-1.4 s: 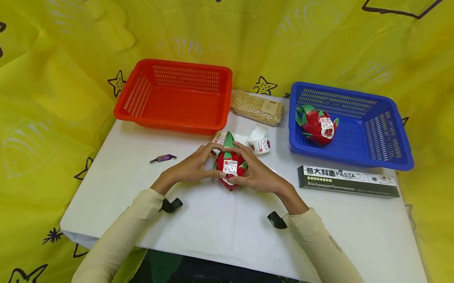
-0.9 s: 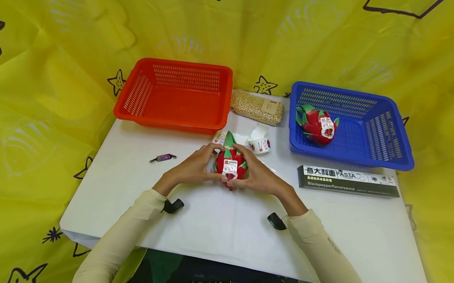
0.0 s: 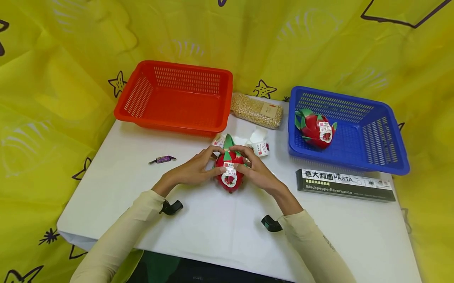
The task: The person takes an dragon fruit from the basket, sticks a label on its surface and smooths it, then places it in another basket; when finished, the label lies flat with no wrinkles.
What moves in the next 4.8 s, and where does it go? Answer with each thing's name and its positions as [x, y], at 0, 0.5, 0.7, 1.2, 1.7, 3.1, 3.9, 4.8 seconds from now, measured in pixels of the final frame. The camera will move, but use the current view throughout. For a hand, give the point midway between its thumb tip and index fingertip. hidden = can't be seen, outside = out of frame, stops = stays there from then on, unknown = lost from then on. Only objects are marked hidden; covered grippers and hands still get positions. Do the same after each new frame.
red dragon fruit with a white label: [229, 168] [230, 168] [230, 168] [228, 167] [229, 167] [348, 130] [362, 137] [350, 139]
left hand: [228, 161] [228, 159] [228, 162] [215, 151] [216, 151] [293, 139] [301, 134] unknown
right hand: [235, 157] [233, 164] [233, 164] [224, 163] [226, 164] [346, 124] [355, 134] [347, 134]

